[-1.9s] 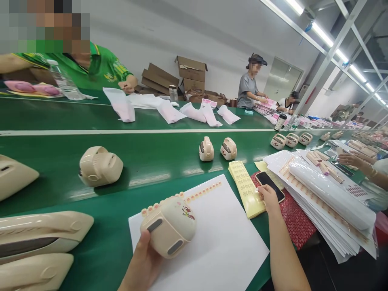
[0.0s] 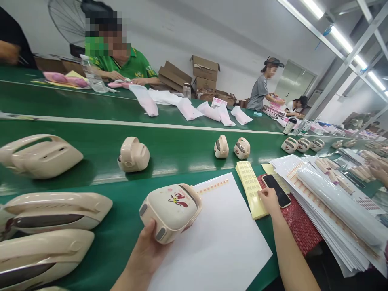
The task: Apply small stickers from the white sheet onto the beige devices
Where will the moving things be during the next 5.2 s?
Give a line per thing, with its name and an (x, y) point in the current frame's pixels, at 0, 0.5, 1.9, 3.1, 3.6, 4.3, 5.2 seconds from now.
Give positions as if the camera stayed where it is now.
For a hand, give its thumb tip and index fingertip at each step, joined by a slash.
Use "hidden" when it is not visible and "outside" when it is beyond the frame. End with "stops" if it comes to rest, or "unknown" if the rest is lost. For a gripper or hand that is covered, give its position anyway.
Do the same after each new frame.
beige device with handle: (171, 212) (150, 216) (143, 216) (177, 211) (187, 215) stops
left hand: (151, 217)/(157, 197) (117, 223)/(151, 194) (125, 216)/(150, 191) (190, 226)/(168, 196) (195, 231)/(181, 201) stops
right hand: (259, 191)/(262, 195) (193, 190)/(190, 185) (162, 212)/(163, 206) (192, 181)/(195, 186) (186, 205)/(190, 208) (190, 218)/(180, 204) (190, 213)/(186, 199)

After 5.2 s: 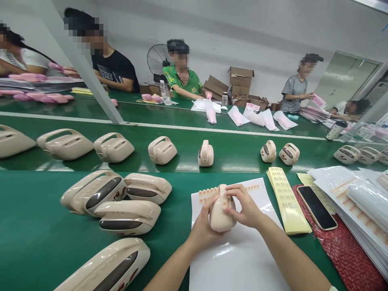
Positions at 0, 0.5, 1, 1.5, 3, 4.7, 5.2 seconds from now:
beige device with handle: (222, 211) (224, 215) (212, 220) (238, 148) (256, 151) stops
beige device with handle: (206, 154) (206, 154) (206, 154) (206, 154) (210, 210) (222, 212) (221, 212)
left hand: (226, 227)/(217, 197) (228, 233)/(221, 201) (192, 220)/(218, 199) (233, 223)/(236, 216) (190, 204)/(205, 194) (215, 205)/(212, 192) (215, 204)/(212, 191)
right hand: (224, 209)/(222, 196) (222, 212)/(224, 190) (229, 200)/(233, 199) (238, 144)/(239, 145) (279, 205)/(277, 201) (230, 210)/(234, 211) (229, 209)/(232, 211)

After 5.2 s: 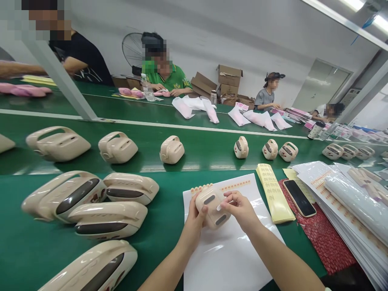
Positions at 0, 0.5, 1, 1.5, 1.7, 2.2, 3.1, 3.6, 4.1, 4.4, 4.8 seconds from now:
beige device with handle: (212, 208) (210, 207) (190, 199) (178, 197) (180, 195) (185, 196) (184, 197) (185, 195) (214, 206) stops
left hand: (206, 201)/(202, 189) (204, 200)/(201, 189) (175, 200)/(181, 182) (150, 199)/(178, 178) (154, 203)/(174, 179) (157, 200)/(178, 180) (159, 201)/(180, 182) (172, 198)/(179, 182) (216, 222)/(210, 193) stops
right hand: (220, 204)/(223, 206) (227, 206)/(227, 208) (276, 196)/(275, 198) (210, 185)/(208, 183) (214, 177)/(214, 180) (195, 189)/(199, 195) (208, 181)/(206, 176) (210, 181)/(210, 183) (212, 196)/(216, 197) (214, 198)/(218, 200) (218, 201)/(216, 205)

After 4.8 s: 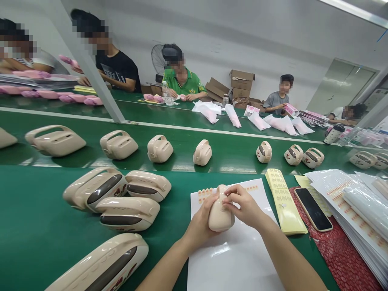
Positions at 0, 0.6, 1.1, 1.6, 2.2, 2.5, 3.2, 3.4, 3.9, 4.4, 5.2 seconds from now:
beige device with handle: (221, 211) (224, 214) (207, 195) (236, 150) (245, 151) stops
beige device with handle: (202, 153) (202, 153) (202, 153) (202, 153) (205, 153) (204, 176) (209, 203) (209, 203) (213, 206) (218, 208) (216, 207)
left hand: (224, 226)/(219, 197) (224, 230)/(221, 200) (198, 214)/(208, 186) (229, 221)/(233, 214) (228, 221)/(231, 215) (190, 201)/(210, 188) (189, 199)/(202, 190) (190, 200)/(202, 192) (204, 202)/(202, 190) (211, 203)/(206, 191) (208, 202)/(204, 191)
right hand: (225, 204)/(223, 209) (224, 194)/(222, 188) (224, 178)/(226, 189) (242, 149)/(242, 149) (207, 150)/(209, 152) (222, 171)/(227, 177) (285, 206)/(282, 207) (283, 205)/(283, 209) (282, 204)/(284, 207) (237, 202)/(241, 205) (224, 209)/(226, 211)

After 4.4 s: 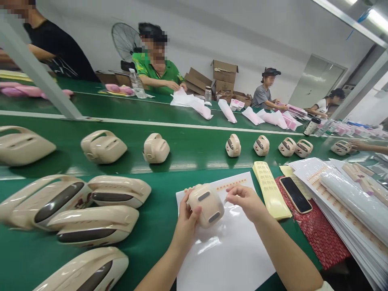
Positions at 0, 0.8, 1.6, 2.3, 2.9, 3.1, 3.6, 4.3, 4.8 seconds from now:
beige device with handle: (206, 205) (203, 205) (188, 199) (174, 193) (192, 200) (192, 200) (191, 201) (167, 192) (210, 204)
right hand: (226, 197)/(230, 199) (213, 205)/(214, 207) (273, 185)/(273, 184) (208, 174)/(209, 176) (208, 194)/(210, 198) (208, 194)/(210, 198) (208, 195)/(211, 198) (194, 188)/(195, 186) (210, 192)/(215, 194)

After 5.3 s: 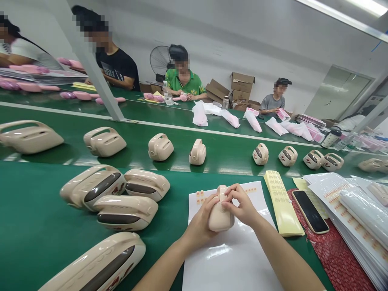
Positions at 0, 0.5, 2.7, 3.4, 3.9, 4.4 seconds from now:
beige device with handle: (221, 210) (221, 210) (241, 153) stops
beige device with handle: (197, 153) (197, 153) (208, 169) (207, 204) (213, 212) (217, 211)
left hand: (222, 228)/(220, 199) (223, 227)/(221, 198) (196, 192)/(210, 186) (184, 194)/(198, 187) (196, 201)/(201, 192) (207, 201)/(207, 192)
right hand: (222, 202)/(226, 208) (230, 209)/(220, 203) (222, 160)/(223, 167) (292, 203)/(289, 202) (289, 200)/(289, 203) (238, 206)/(241, 210)

